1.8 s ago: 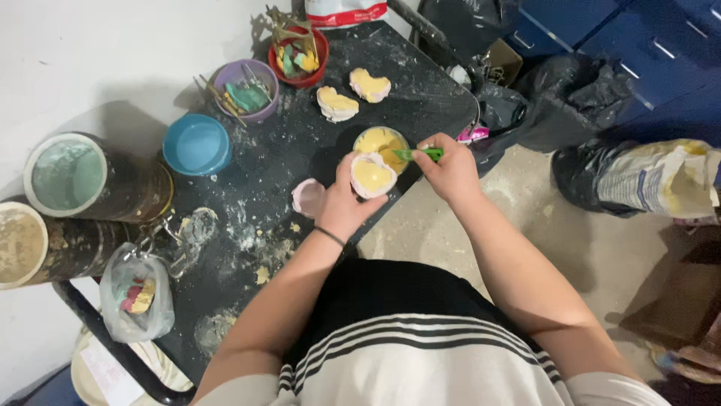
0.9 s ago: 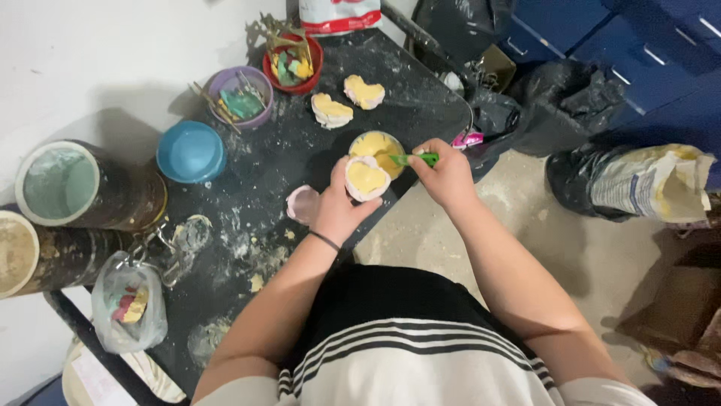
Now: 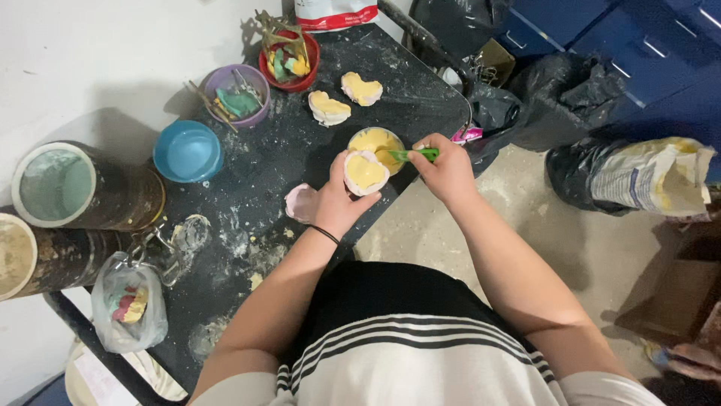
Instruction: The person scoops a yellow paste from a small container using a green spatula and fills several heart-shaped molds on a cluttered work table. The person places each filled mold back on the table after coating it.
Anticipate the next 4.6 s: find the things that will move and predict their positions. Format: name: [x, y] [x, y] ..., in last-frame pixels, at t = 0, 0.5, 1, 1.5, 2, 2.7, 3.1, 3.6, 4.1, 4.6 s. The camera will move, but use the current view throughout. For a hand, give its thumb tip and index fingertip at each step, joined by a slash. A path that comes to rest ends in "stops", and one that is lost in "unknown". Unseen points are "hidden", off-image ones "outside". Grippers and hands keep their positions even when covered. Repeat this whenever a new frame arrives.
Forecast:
pink mold filled with yellow paste: [365, 173] [365, 171] [364, 170] [365, 171] [363, 170] [363, 170] [356, 176] [345, 188] stops
green spatula: [408, 155] [408, 155] [408, 154] [407, 155] [408, 155] [405, 156] [392, 164] [383, 169] [383, 162] [388, 161]
left hand: [378, 194]/[345, 155] [378, 196]/[345, 153] [376, 194]/[344, 153] [378, 195]/[345, 152] [374, 193]/[342, 153] [378, 195]/[341, 153] [370, 201]/[333, 162] [364, 209]/[319, 172] [366, 209]/[324, 173] [365, 216]/[328, 174]
right hand: [412, 155]/[418, 149] [412, 155]/[418, 149] [413, 154]/[417, 149] [412, 154]/[417, 149] [412, 154]/[417, 150] [409, 156]/[416, 152] [396, 161]/[402, 158] [387, 165]/[385, 163] [381, 155]/[384, 157] [388, 154]/[391, 156]

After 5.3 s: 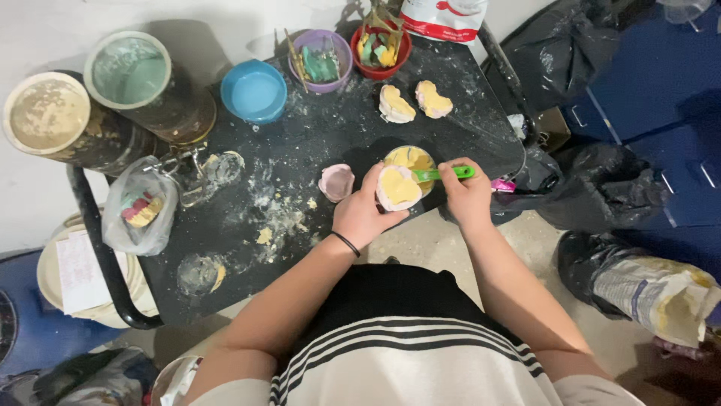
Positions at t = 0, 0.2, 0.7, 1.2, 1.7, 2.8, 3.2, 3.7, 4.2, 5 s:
pink mold filled with yellow paste: [398, 188] [398, 190] [401, 187] [401, 187] [399, 188] [399, 188] [403, 174] [407, 163] [389, 171] [393, 178]
green spatula: [437, 174] [437, 175] [439, 175] [438, 176] [440, 176] [441, 175] [457, 160] [466, 177] [438, 187] [460, 183]
left hand: [407, 214]/[381, 165] [408, 217]/[381, 168] [412, 213]/[384, 167] [412, 213]/[382, 164] [410, 215]/[383, 169] [407, 214]/[381, 167] [407, 209]/[395, 146] [408, 195]/[400, 132] [405, 191]/[374, 164] [404, 206]/[375, 150]
right hand: [442, 168]/[443, 170] [443, 170]/[442, 172] [444, 170]/[444, 172] [444, 171]/[443, 172] [444, 172]/[445, 173] [445, 170]/[446, 171] [458, 165]/[465, 156] [463, 182]/[466, 170] [443, 196]/[442, 185] [492, 188]/[486, 181]

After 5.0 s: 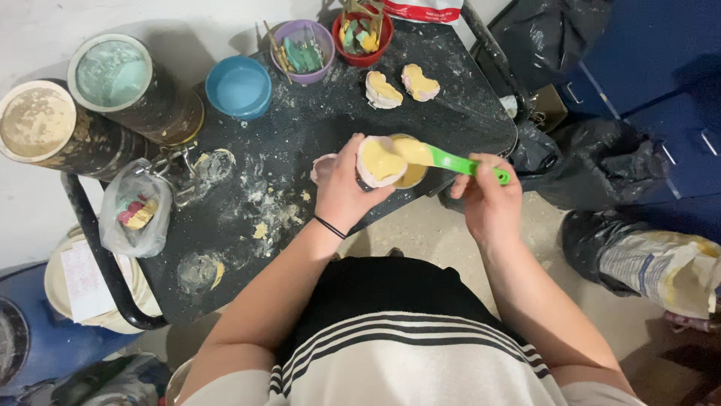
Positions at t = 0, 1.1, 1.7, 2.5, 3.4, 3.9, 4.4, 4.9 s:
pink mold filled with yellow paste: [381, 161] [389, 159] [382, 156] [379, 152] [388, 164] [378, 158] [372, 150] [365, 154]
green spatula: [448, 161] [438, 175] [451, 160] [431, 177] [438, 175] [455, 160] [423, 179] [430, 172]
left hand: [394, 189]/[361, 135] [403, 192]/[375, 133] [394, 186]/[363, 129] [397, 172]/[365, 143] [403, 195]/[372, 139] [394, 187]/[358, 132] [390, 171]/[358, 141] [387, 176]/[353, 139]
right hand: [481, 164]/[474, 158] [442, 186]/[443, 174] [464, 169]/[462, 161] [451, 169]/[446, 166] [443, 193]/[447, 178] [469, 172]/[472, 162] [423, 184]/[421, 175] [462, 177]/[449, 175]

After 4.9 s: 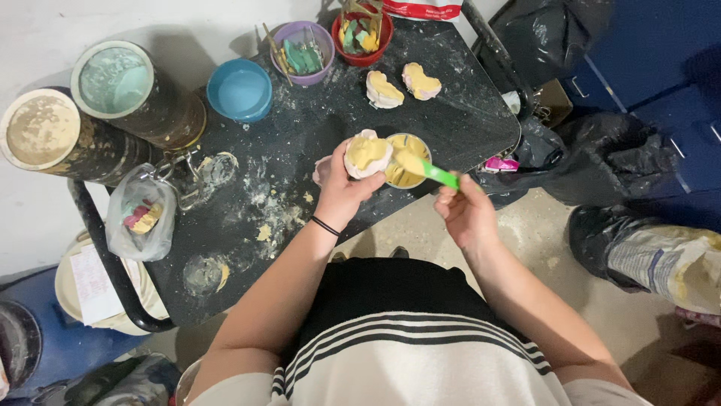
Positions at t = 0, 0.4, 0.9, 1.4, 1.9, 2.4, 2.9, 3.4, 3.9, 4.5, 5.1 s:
pink mold filled with yellow paste: [366, 155] [385, 160] [389, 163] [389, 162] [381, 157] [381, 157] [371, 156] [385, 163] [385, 163] [385, 161] [380, 154]
green spatula: [431, 171] [430, 185] [440, 176] [446, 184] [467, 166] [430, 177] [440, 177] [425, 184] [448, 181] [448, 181] [452, 168]
left hand: [388, 177]/[354, 140] [402, 188]/[367, 133] [407, 194]/[373, 137] [404, 193]/[368, 134] [397, 187]/[361, 126] [398, 179]/[365, 146] [393, 180]/[357, 140] [401, 194]/[367, 136] [400, 196]/[364, 135] [400, 193]/[366, 133] [392, 188]/[359, 128]
right hand: [464, 176]/[451, 174] [430, 202]/[434, 187] [446, 192]/[447, 178] [456, 201]/[457, 188] [482, 182]/[484, 172] [429, 178]/[430, 174] [470, 178]/[457, 176] [434, 200]/[432, 186] [458, 202]/[460, 187] [458, 197]/[461, 185] [468, 180]/[469, 169]

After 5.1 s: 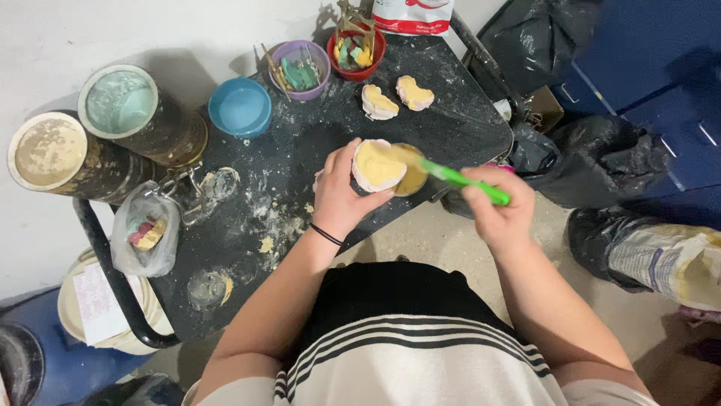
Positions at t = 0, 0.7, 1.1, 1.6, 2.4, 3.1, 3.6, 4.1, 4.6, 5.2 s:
pink mold filled with yellow paste: [379, 165] [344, 111] stops
green spatula: [448, 175] [447, 169] [441, 164] [419, 181] [429, 187] [457, 177] [445, 156] [392, 173] [431, 141] [439, 128]
small mixing bowl of yellow paste: [408, 170] [408, 170] [408, 170] [410, 170] [414, 173] [412, 172] [407, 163] [398, 179] [419, 167] [421, 145]
left hand: [391, 197]/[357, 140] [355, 134]/[326, 96] [355, 142]/[319, 107] [423, 207]/[409, 132] [424, 206]/[418, 135] [426, 204]/[414, 132] [388, 180]/[378, 153] [378, 139]/[399, 162] [405, 179]/[411, 135] [408, 152]/[413, 110]
right hand: [464, 186]/[464, 175] [474, 173]/[467, 165] [463, 179]/[459, 166] [446, 204]/[431, 181] [445, 198]/[446, 195] [481, 194]/[477, 204] [451, 165]/[442, 176] [418, 169]/[412, 161] [483, 133]/[455, 125] [497, 136]/[469, 115]

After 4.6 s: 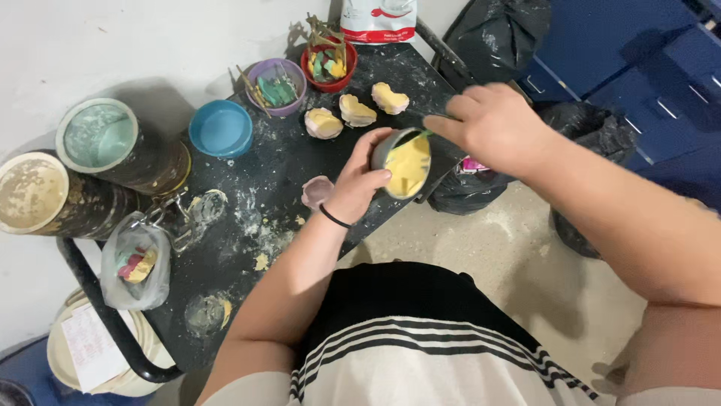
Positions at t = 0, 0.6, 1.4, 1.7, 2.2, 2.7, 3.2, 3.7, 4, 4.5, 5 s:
green spatula: [410, 136] [417, 124] [381, 127] [375, 133] [367, 156] [370, 153] [387, 140] [374, 167] [379, 161] [423, 164] [415, 177]
small mixing bowl of yellow paste: [402, 162] [402, 141] [377, 135] [373, 141] [368, 136] [370, 133] [377, 138] [364, 134] [367, 125] [389, 169] [386, 169]
left hand: [390, 175]/[391, 133] [390, 149]/[389, 109] [350, 129]/[365, 99] [342, 124]/[364, 103] [341, 115]/[358, 100] [349, 115]/[358, 100] [363, 119]/[367, 103] [357, 126]/[352, 104] [343, 116]/[349, 96] [367, 163]/[369, 146] [318, 224]/[305, 171]
right hand: [458, 124]/[431, 118] [471, 126]/[443, 108] [424, 148]/[413, 135] [414, 150]/[403, 141] [402, 168]/[389, 158] [407, 170]/[392, 157] [420, 142]/[406, 138] [380, 187]/[381, 173] [398, 180]/[386, 175] [437, 181]/[426, 178] [430, 193]/[420, 192]

